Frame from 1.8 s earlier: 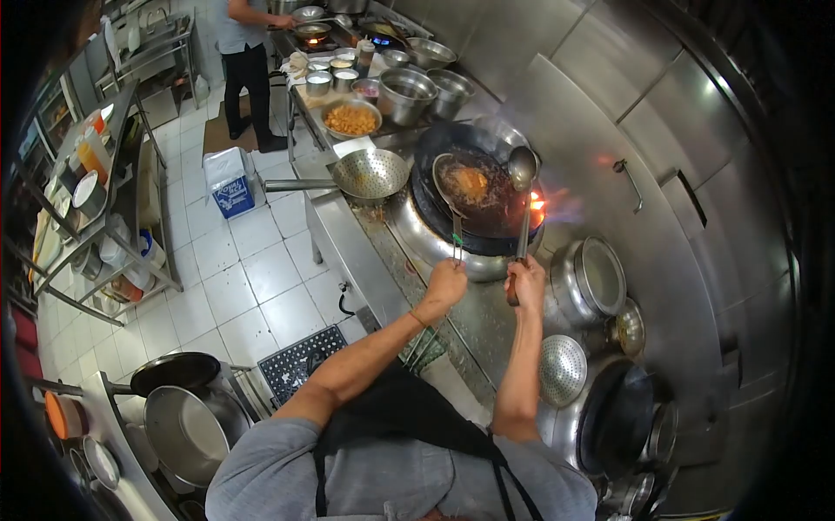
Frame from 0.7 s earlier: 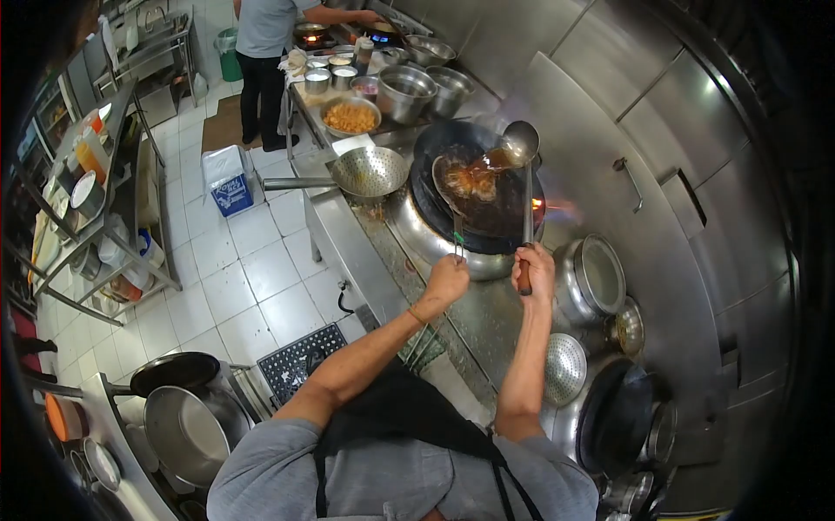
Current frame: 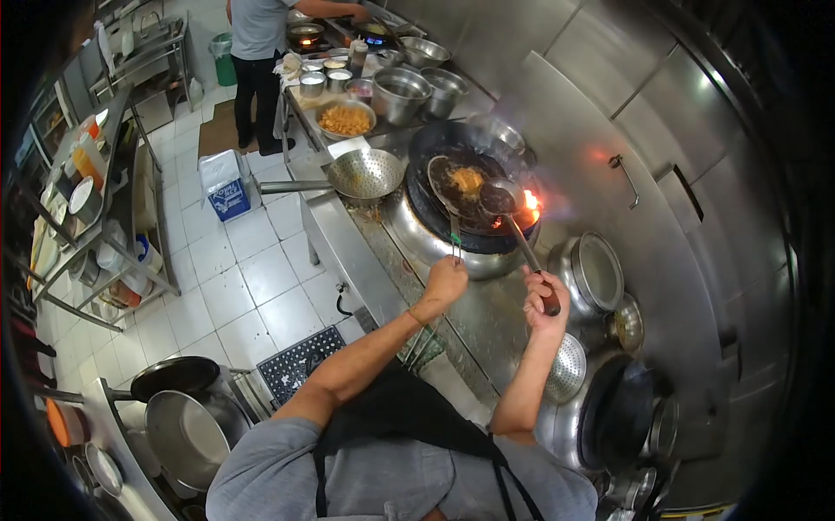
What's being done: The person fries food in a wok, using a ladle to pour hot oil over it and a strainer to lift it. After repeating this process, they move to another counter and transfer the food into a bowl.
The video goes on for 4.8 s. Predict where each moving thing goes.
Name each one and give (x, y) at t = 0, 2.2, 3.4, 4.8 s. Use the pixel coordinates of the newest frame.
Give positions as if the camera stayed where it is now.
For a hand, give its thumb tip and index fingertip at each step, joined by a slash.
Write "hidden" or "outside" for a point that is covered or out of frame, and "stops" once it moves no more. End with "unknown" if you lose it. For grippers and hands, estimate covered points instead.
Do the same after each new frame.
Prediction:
long steel ladle with wooden handle: (501, 198) (497, 184) (544, 183) (535, 188)
golden fried food piece: (467, 180) (461, 176) (486, 180) (477, 184)
left hand: (460, 264)/(461, 267) (377, 357)/(373, 356) (458, 261)/(462, 263) (463, 263)/(467, 267)
right hand: (546, 273)/(529, 268) (510, 316)/(513, 315) (511, 283)/(512, 281) (507, 278)/(508, 279)

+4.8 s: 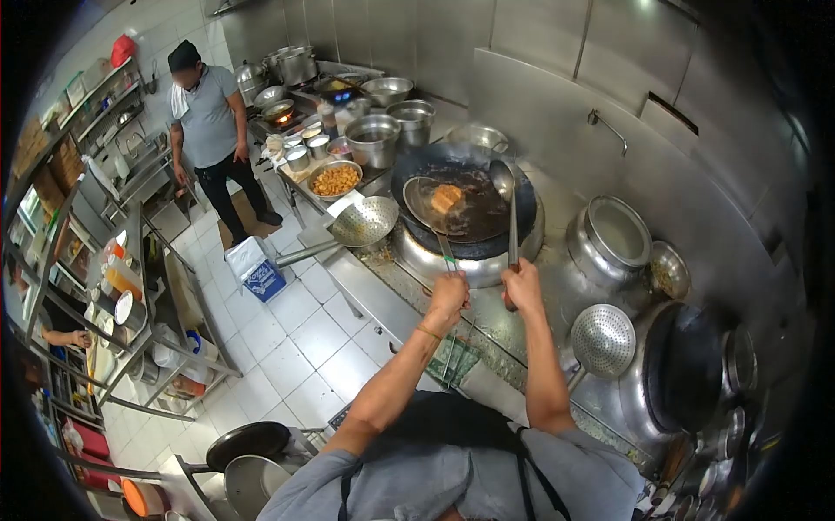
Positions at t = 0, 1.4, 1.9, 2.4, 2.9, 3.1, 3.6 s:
long steel ladle with wooden handle: (502, 180) (495, 195) (471, 174) (480, 169) (482, 194) (478, 183) (467, 160)
right hand: (507, 273)/(509, 274) (518, 267)/(516, 269) (522, 254)/(510, 250) (499, 266)/(501, 266) (531, 261)/(519, 259) (521, 255)/(511, 253) (505, 256)/(504, 253)

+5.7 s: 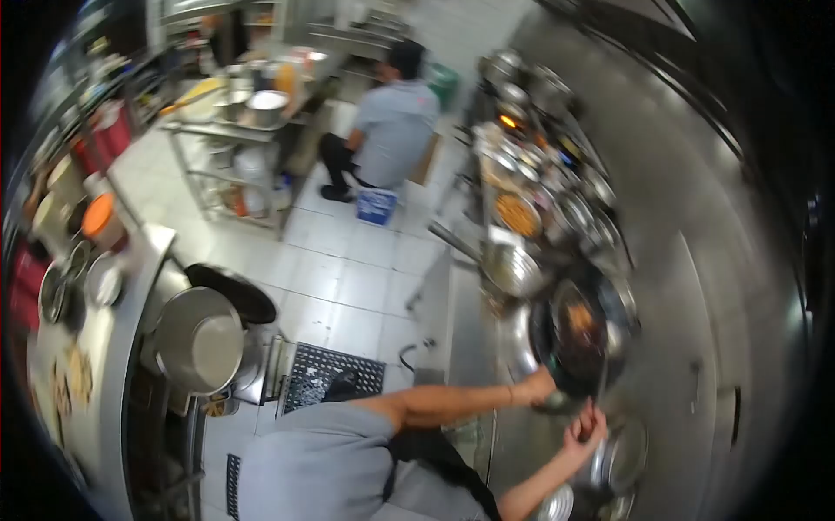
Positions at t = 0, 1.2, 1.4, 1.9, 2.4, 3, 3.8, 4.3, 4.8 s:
long steel ladle with wooden handle: (611, 332) (642, 344) (637, 341) (613, 331) (625, 336) (623, 333) (654, 344) (623, 359) (664, 371)
mesh strainer with green-banded handle: (577, 332) (586, 343) (585, 340) (584, 334) (585, 335) (581, 335) (587, 337) (588, 346) (612, 403)
golden fried food piece: (579, 317) (612, 348) (612, 345) (605, 340) (609, 340) (608, 339) (614, 342) (624, 362) (664, 373)
left hand: (549, 391)/(545, 389) (527, 387)/(531, 390) (524, 389)/(527, 393) (522, 387)/(525, 391) (519, 385)/(522, 389) (520, 384)/(523, 388) (530, 387)/(533, 390) (531, 388)/(532, 393) (530, 418)/(529, 424)
right hand: (600, 409)/(591, 402) (551, 437)/(556, 433) (551, 432)/(559, 428) (536, 427)/(548, 419) (544, 429)/(556, 420) (543, 421)/(554, 415) (570, 425)/(571, 422) (568, 436)/(566, 426) (583, 466)/(586, 450)

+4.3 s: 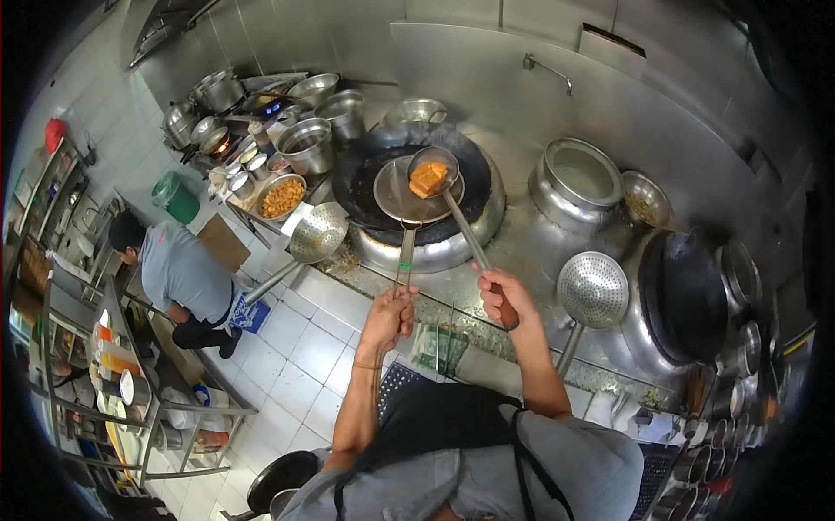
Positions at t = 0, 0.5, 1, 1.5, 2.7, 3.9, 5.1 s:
long steel ladle with wooden handle: (433, 171) (467, 129) (510, 191) (482, 180) hidden outside (442, 181)
mesh strainer with green-banded handle: (417, 191) (497, 186) (513, 274) stops
golden fried food piece: (428, 178) (459, 138) (505, 196) (473, 200) hidden hidden hidden
left hand: (408, 295)/(418, 292) (438, 311)/(450, 311) (476, 367)/(474, 373) (454, 406)/(451, 402) outside outside (327, 449)/(332, 461)
right hand: (489, 271)/(479, 266) (527, 282)/(512, 266) (553, 323)/(543, 308) (561, 297)/(549, 299) outside outside (494, 315)/(484, 301)

